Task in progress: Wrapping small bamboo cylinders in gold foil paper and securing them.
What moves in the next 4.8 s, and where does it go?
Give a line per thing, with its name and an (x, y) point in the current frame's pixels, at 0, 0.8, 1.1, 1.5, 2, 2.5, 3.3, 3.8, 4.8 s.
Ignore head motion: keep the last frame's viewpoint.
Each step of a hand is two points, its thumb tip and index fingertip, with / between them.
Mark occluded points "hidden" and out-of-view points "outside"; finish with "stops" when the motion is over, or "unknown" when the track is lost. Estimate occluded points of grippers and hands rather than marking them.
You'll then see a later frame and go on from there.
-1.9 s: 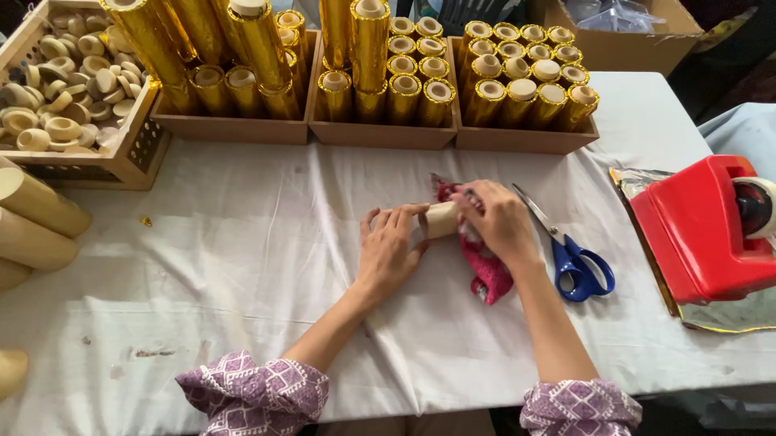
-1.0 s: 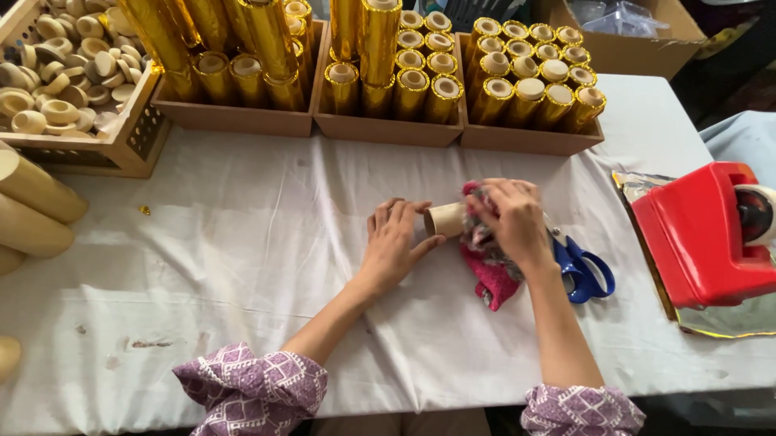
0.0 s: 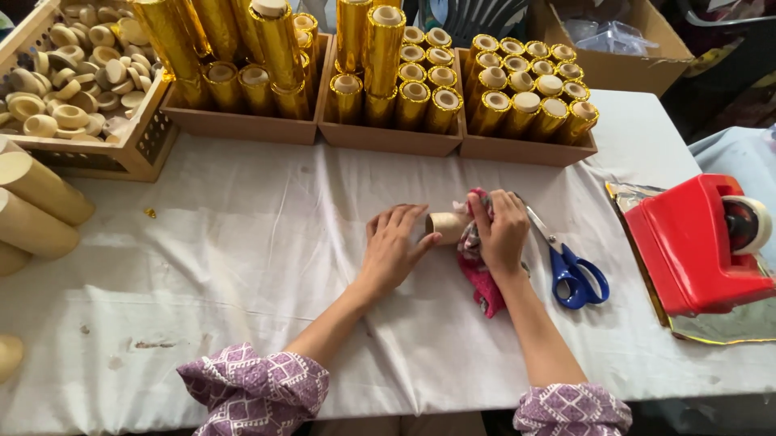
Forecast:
left hand: (437, 240)/(423, 208) (446, 249)/(427, 227) (438, 251)/(430, 219) (442, 244)/(424, 212) (431, 250)/(427, 216) (443, 251)/(427, 218) (442, 253)/(424, 208) (446, 260)/(440, 222) (444, 245)/(432, 208)
right hand: (468, 197)/(479, 203) (475, 190)/(481, 203) (435, 219)/(445, 202) (458, 200)/(472, 212) (437, 222)/(458, 214) (469, 199)/(479, 212) (449, 211)/(466, 217) (494, 187)/(475, 209) (481, 192)/(471, 206)

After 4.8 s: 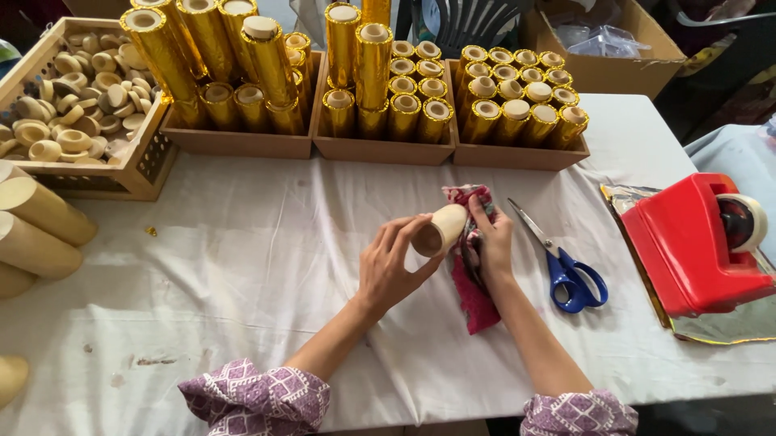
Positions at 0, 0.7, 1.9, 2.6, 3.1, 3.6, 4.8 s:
bare bamboo cylinder: (440, 229) (428, 231) (425, 216) (434, 216) (432, 224) (433, 234) (437, 230)
red and grey patterned cloth: (470, 260) (467, 267) (455, 262) (464, 264) (465, 262) (485, 240) (507, 247)
left hand: (440, 250)/(426, 214) (439, 250)/(413, 202) (425, 240)/(415, 198) (414, 237)/(426, 211) (426, 234)/(408, 204) (430, 254)/(412, 209) (412, 252)/(414, 215)
right hand: (476, 197)/(468, 210) (453, 223)/(441, 196) (445, 215)/(455, 213) (466, 202)/(462, 208) (466, 205)/(469, 211) (541, 176)/(527, 182) (562, 193)/(520, 193)

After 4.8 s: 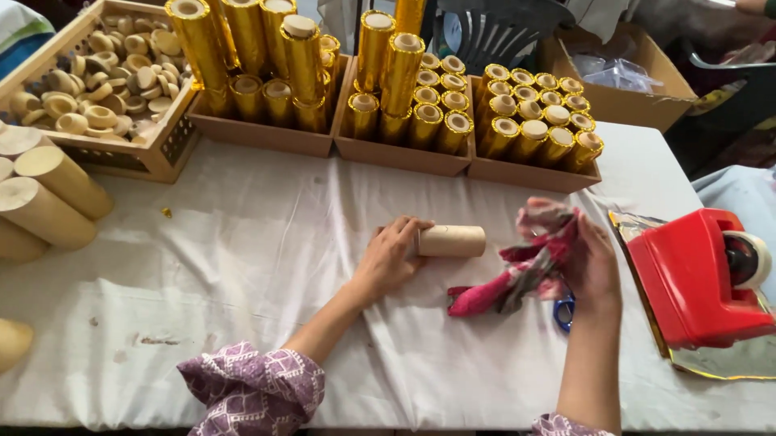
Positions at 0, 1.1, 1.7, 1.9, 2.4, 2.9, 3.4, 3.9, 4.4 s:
bare bamboo cylinder: (451, 241) (458, 250) (461, 248) (464, 255) (457, 244) (451, 236) (445, 228) (449, 225) (440, 223)
red and grey patterned cloth: (521, 263) (486, 282) (481, 280) (483, 279) (481, 280) (504, 259) (496, 270) (564, 213) (581, 234)
left hand: (424, 260)/(429, 225) (443, 264)/(436, 236) (450, 268)/(437, 234) (446, 264)/(431, 250) (434, 263)/(437, 234) (432, 258)/(426, 227) (416, 249)/(418, 214) (436, 249)/(416, 221) (438, 250)/(415, 219)
right hand: (580, 215)/(537, 212) (462, 229)/(469, 224) (475, 218)/(478, 230) (487, 210)/(490, 228) (472, 220)/(477, 220) (428, 247)/(429, 223) (484, 254)/(504, 219) (564, 218)/(571, 194) (445, 246)/(474, 218)

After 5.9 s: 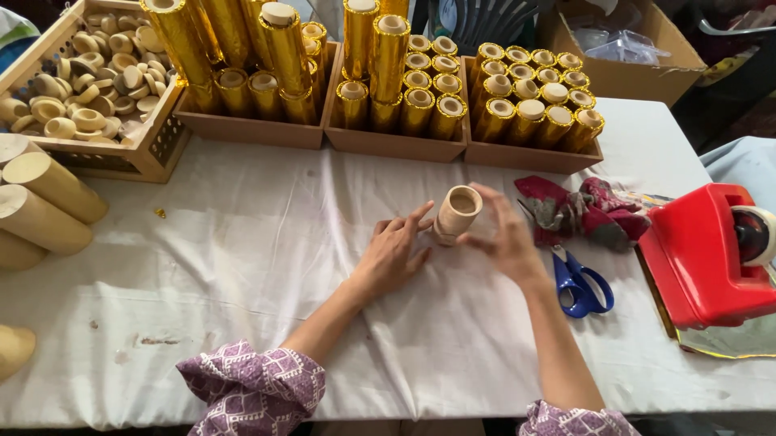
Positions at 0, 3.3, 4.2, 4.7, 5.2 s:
gold foil sheet with silver back: hidden (73, 291) (467, 222) (420, 266) (426, 271)
gold foil sheet: hidden (53, 403) outside hidden hidden
left hand: (427, 253)/(426, 201) (51, 379)/(16, 312) outside unknown
right hand: (460, 230)/(480, 186) (493, 244)/(536, 182) (483, 216)/(476, 197) (438, 247)/(427, 237) (437, 251)/(428, 232)

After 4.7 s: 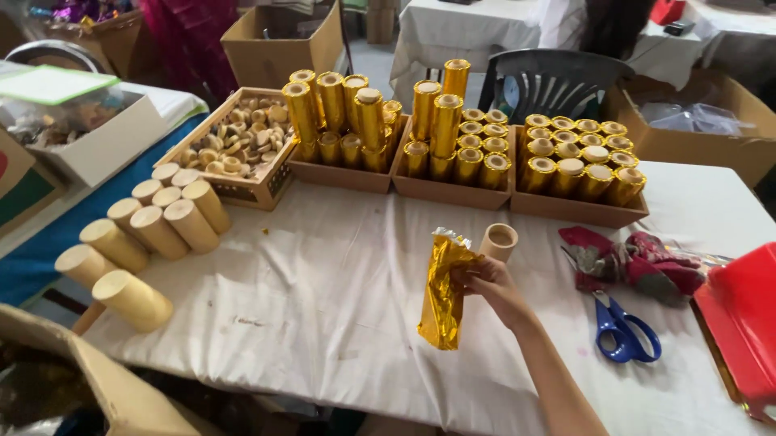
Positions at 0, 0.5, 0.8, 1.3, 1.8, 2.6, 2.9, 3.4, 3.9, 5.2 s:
gold foil sheet with silver back: (445, 288) (447, 289) (454, 281) (497, 261) (499, 258) (494, 245) (495, 246) (491, 240) stops
right hand: (462, 273)/(454, 264) (457, 273)/(452, 256) (466, 268)/(467, 252) (510, 254)/(518, 241) (517, 253)/(526, 247) (548, 244)/(556, 239) (554, 242)/(565, 240) (557, 241)/(556, 238) (543, 250)/(556, 224) (531, 272)/(565, 211)

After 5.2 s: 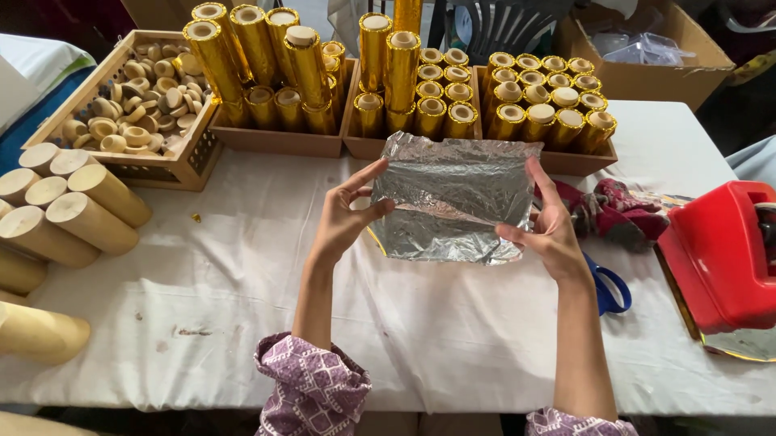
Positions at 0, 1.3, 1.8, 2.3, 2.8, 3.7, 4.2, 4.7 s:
bare bamboo cylinder: hidden (485, 209) (473, 214) (472, 229) (478, 223) (464, 253) stops
gold foil sheet with silver back: (452, 199) (413, 247) (428, 237) (434, 233) (443, 228) (446, 215) stops
left hand: (395, 207)/(385, 160) (430, 245)/(400, 227) (460, 274)/(433, 202) (442, 259)/(415, 251) (444, 282)/(428, 199) (456, 292)/(456, 224) (446, 276)/(454, 232) (448, 270)/(449, 228)
right hand: (499, 232)/(530, 161) (472, 225)/(493, 191) (481, 228)/(502, 184) (482, 233)/(494, 202) (485, 236)/(499, 198) (475, 274)/(465, 240) (469, 268)/(460, 236) (466, 271)/(456, 235)

